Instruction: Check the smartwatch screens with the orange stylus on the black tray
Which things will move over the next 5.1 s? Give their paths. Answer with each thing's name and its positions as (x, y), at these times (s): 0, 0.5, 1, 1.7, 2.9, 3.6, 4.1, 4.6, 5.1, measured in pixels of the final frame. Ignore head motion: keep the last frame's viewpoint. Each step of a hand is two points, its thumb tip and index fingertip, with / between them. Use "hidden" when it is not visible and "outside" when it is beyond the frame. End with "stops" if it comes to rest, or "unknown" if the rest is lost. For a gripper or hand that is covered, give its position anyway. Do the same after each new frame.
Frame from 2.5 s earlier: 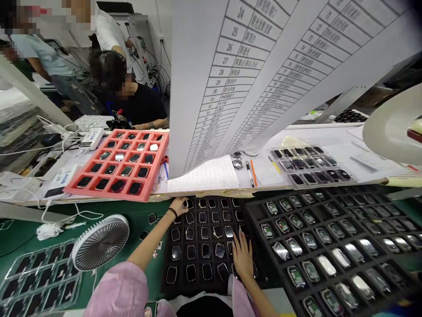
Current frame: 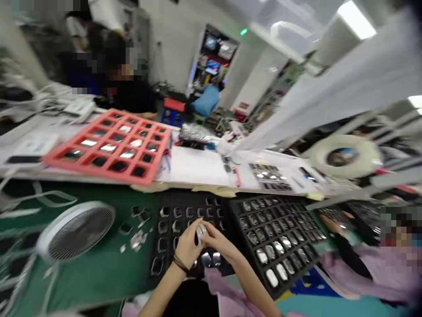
stack of smartwatch screens: (200, 232) (169, 249) (169, 237) (172, 230) (176, 226) (176, 229) (175, 232) (172, 235) (174, 232)
left hand: (200, 239)/(203, 220) (170, 259)/(171, 236) (151, 232)/(151, 230) (153, 230)/(152, 225) (164, 224)/(166, 221) (167, 224)/(168, 223) (164, 225)/(171, 225) (157, 231)/(157, 231) (149, 232)/(149, 235)
right hand: (198, 236)/(194, 222) (162, 249)/(161, 241) (172, 228)/(165, 227) (175, 223)/(170, 223) (181, 219)/(176, 216) (179, 226)/(177, 219) (176, 228)/(174, 221) (175, 227)/(172, 221) (178, 224)/(173, 220)

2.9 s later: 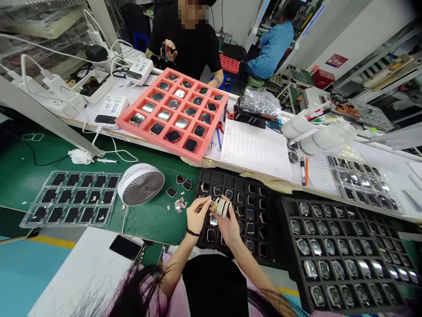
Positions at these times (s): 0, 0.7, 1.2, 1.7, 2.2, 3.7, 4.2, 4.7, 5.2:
stack of smartwatch screens: (222, 207) (222, 210) (220, 212) (215, 213) (218, 211) (215, 213) (215, 211) (218, 212) (220, 210)
left hand: (209, 200)/(210, 197) (213, 202)/(213, 201) (210, 202)/(215, 202) (200, 202)/(199, 202) (191, 200)/(191, 202) (205, 212)/(214, 209) (183, 204)/(184, 208) (213, 207)/(213, 207) (215, 214)/(217, 204)
right hand: (229, 203)/(222, 197) (227, 209)/(223, 200) (224, 210)/(221, 201) (220, 207)/(215, 199) (224, 206)/(218, 198) (218, 210)/(218, 200) (221, 207)/(216, 201) stops

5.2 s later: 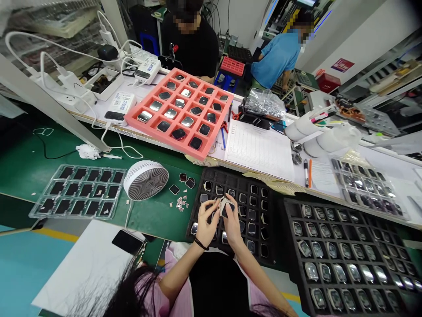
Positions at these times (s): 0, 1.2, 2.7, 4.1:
stack of smartwatch screens: (223, 207) (221, 210) (213, 238) (216, 227)
left hand: (218, 210)/(220, 201) (215, 209)/(217, 207) (217, 250)/(215, 228) (186, 198)/(185, 201)
right hand: (227, 204)/(225, 196) (224, 201)/(217, 198) (211, 230)/(206, 236) (217, 215)/(209, 219)

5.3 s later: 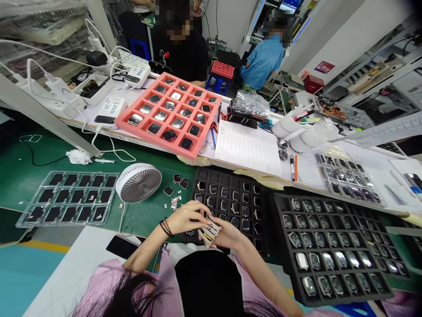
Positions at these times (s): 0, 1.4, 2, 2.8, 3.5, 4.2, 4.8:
stack of smartwatch screens: (210, 230) (220, 221) (219, 226) (229, 224) (232, 213) (225, 175) (220, 174)
left hand: (209, 227)/(211, 227) (227, 229)/(226, 211) (227, 239)/(228, 218) (206, 223)/(210, 214) (207, 204)/(211, 197) (206, 172)/(208, 173) (205, 174)/(208, 172)
right hand: (208, 216)/(200, 229) (220, 220)/(217, 213) (218, 225)/(216, 219) (226, 225)/(222, 214) (229, 214)/(226, 205) (221, 175)/(220, 173) (217, 173)/(216, 173)

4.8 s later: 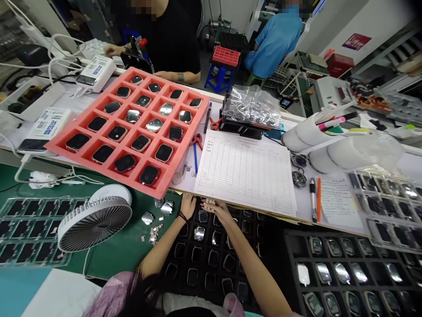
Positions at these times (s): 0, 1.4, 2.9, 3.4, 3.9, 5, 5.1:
stack of smartwatch screens: hidden hidden hidden (266, 228) (267, 227) (229, 253) (216, 262)
left hand: (194, 197)/(198, 193) (210, 206)/(215, 200) unknown
right hand: (205, 204)/(204, 200) (232, 202)/(230, 200) (227, 257)/(227, 243) (228, 259)/(225, 248) (229, 259)/(226, 248) (224, 256)/(225, 238) (207, 262)/(209, 245)

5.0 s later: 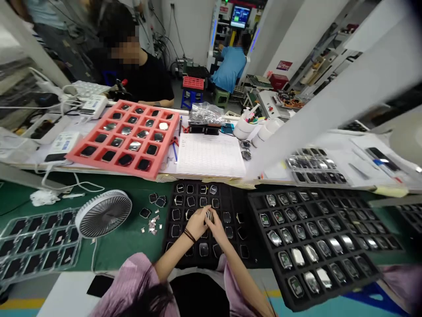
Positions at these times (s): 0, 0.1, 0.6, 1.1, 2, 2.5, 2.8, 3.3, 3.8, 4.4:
stack of smartwatch screens: (210, 217) (201, 224) (184, 243) (181, 243) (180, 241) (182, 263) (178, 261) (181, 251) (182, 249) (179, 253)
left hand: (204, 223)/(211, 207) (196, 231)/(204, 214) (157, 236)/(161, 229) (164, 227)/(164, 226) (170, 253)/(174, 254) (176, 277)/(171, 267) (170, 255)/(165, 248) (158, 238)/(156, 233) (159, 238)/(159, 236) (167, 262)/(174, 262)
right hand: (207, 218)/(207, 208) (195, 226)/(195, 215) (184, 235)/(179, 232) (184, 230)/(175, 230) (182, 229)/(172, 229) (179, 251)/(173, 251) (177, 251)/(171, 244) (180, 239)/(172, 237) (182, 236)/(172, 235) (177, 240)/(168, 242)

